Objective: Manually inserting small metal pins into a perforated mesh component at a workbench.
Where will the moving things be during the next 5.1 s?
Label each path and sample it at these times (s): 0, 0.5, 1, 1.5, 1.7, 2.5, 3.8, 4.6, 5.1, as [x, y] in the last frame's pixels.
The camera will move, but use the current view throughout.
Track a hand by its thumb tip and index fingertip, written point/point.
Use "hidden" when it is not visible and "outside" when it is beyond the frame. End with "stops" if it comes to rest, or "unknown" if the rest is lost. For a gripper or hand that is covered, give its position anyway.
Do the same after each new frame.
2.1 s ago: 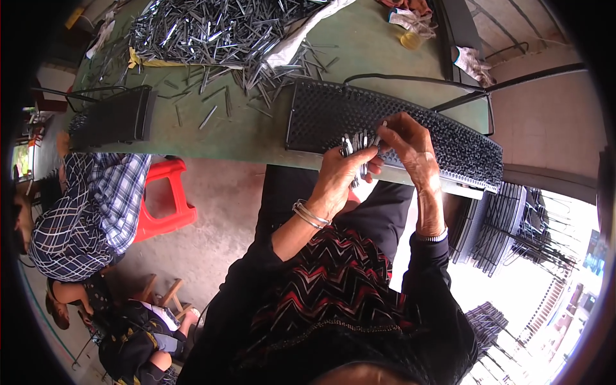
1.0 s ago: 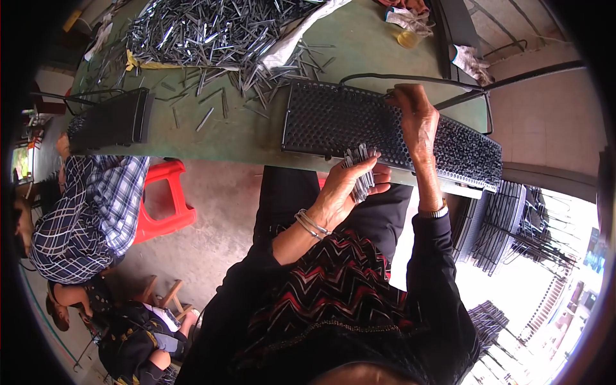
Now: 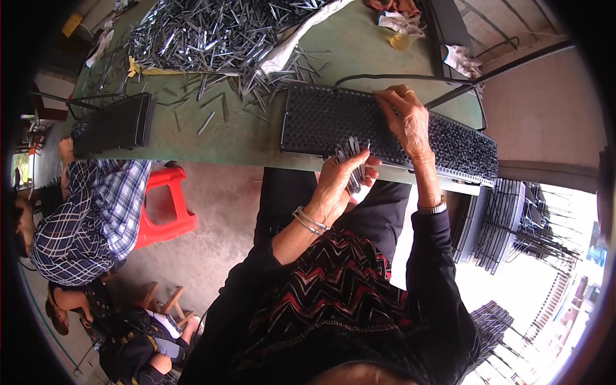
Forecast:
bundle of metal pins: [352, 163] [352, 160] [355, 161] [353, 147] [360, 153] [362, 160] [361, 164] [360, 160] [359, 166]
left hand: [366, 151]/[368, 154] [366, 150]/[368, 150] [366, 147]/[370, 150] [367, 136]/[370, 137] [377, 149]/[378, 148] [379, 153]/[380, 153] [373, 156]/[376, 160] stops
right hand: [383, 99]/[381, 90] [383, 120]/[383, 114] [413, 107]/[410, 104] [388, 145]/[385, 140] [384, 136]/[381, 139] [384, 146]/[382, 145] [395, 104]/[397, 96] [385, 143]/[382, 143] [419, 112]/[414, 109]

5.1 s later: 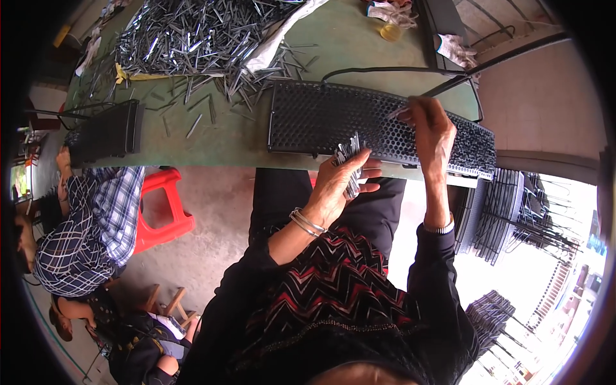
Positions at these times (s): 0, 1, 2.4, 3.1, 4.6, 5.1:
left hand: [368, 151]/[370, 156] [367, 154]/[373, 162] [374, 160]/[379, 166] [367, 160]/[376, 163] [367, 160]/[369, 162] [365, 154]/[369, 159]
right hand: [412, 105]/[407, 103] [407, 93]/[404, 86] [380, 146]/[378, 146] [414, 104]/[414, 100] [376, 155]/[373, 151] [419, 118]/[417, 113]

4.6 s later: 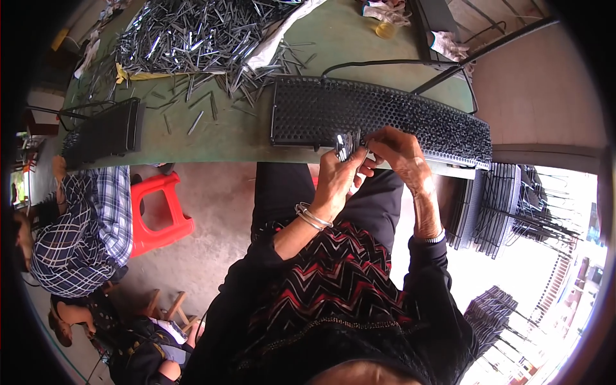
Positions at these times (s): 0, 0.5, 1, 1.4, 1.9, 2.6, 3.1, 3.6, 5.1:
right hand: [374, 145]/[371, 142] [414, 108]/[413, 104] [404, 96]/[406, 96] [394, 92]/[395, 89] [390, 94]/[393, 89] [375, 138]/[372, 138] [405, 104]/[400, 102] [401, 95]/[400, 90] [376, 140]/[375, 138]

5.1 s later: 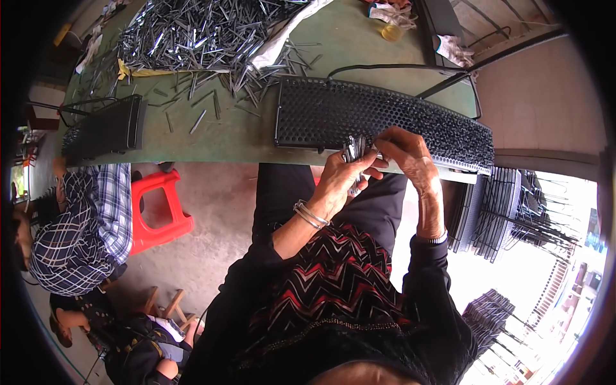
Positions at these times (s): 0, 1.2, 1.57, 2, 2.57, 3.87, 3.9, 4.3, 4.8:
bundle of metal pins: [355, 160] [354, 163] [356, 163] [354, 164] [353, 170] [345, 158] stops
left hand: [375, 152]/[378, 157] [366, 149]/[375, 153] [370, 154]/[375, 161] [371, 154]/[376, 163] [362, 153]/[370, 160] [358, 147]/[361, 153] stops
right hand: [381, 144]/[379, 142] [387, 101]/[389, 92] [376, 147]/[373, 144] [378, 145]/[375, 145] [400, 94]/[401, 91] [365, 138]/[365, 133] stops

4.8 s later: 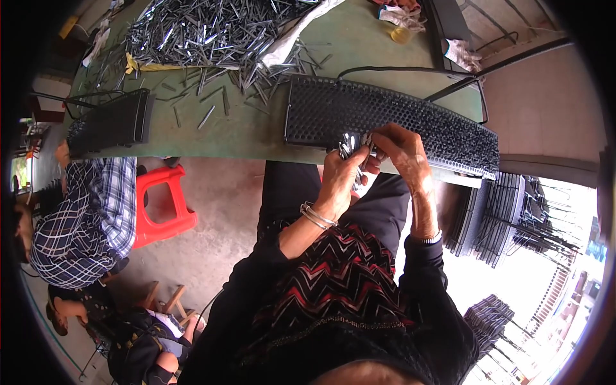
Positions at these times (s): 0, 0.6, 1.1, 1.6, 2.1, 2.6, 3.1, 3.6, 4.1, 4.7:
bundle of metal pins: [352, 155] [352, 153] [356, 164] [355, 163] [351, 160] [348, 159] [349, 157] [348, 162] [357, 170] [351, 158]
right hand: [377, 137]/[374, 136] [378, 135]/[375, 134] [405, 92]/[406, 91] [399, 96]/[401, 95] [389, 93]/[390, 90] [389, 97]/[391, 93] [379, 121]/[380, 118] [400, 115]/[398, 113] [391, 93]/[394, 94] [383, 93]/[385, 89]

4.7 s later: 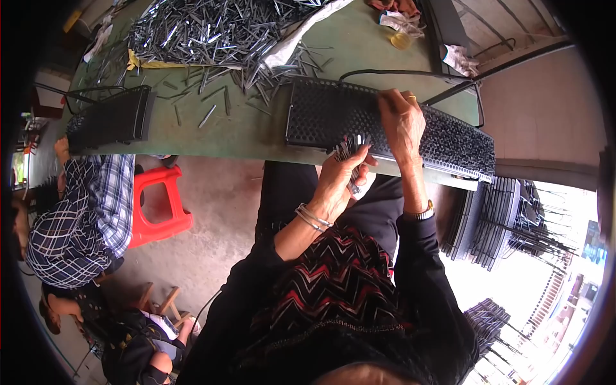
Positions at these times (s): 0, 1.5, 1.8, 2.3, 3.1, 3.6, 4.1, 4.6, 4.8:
bundle of metal pins: [351, 160] [343, 156] [351, 165] [349, 164] [345, 158] [348, 158] [346, 163] [364, 171] [368, 171]
left hand: [365, 148]/[370, 151] [356, 143]/[360, 146] [359, 146]/[369, 149] [357, 144]/[370, 153] [357, 148]/[362, 150] [358, 147]/[363, 152] [357, 150]/[362, 161] [378, 159]/[381, 164] [383, 163]/[384, 169]
right hand: [383, 97]/[386, 93] [396, 103]/[392, 105] [392, 89]/[390, 88] [391, 89]/[393, 91] [381, 92]/[382, 89] [374, 94]/[376, 87] [386, 114]/[387, 107] [387, 151]/[386, 155] [391, 151]/[389, 156]

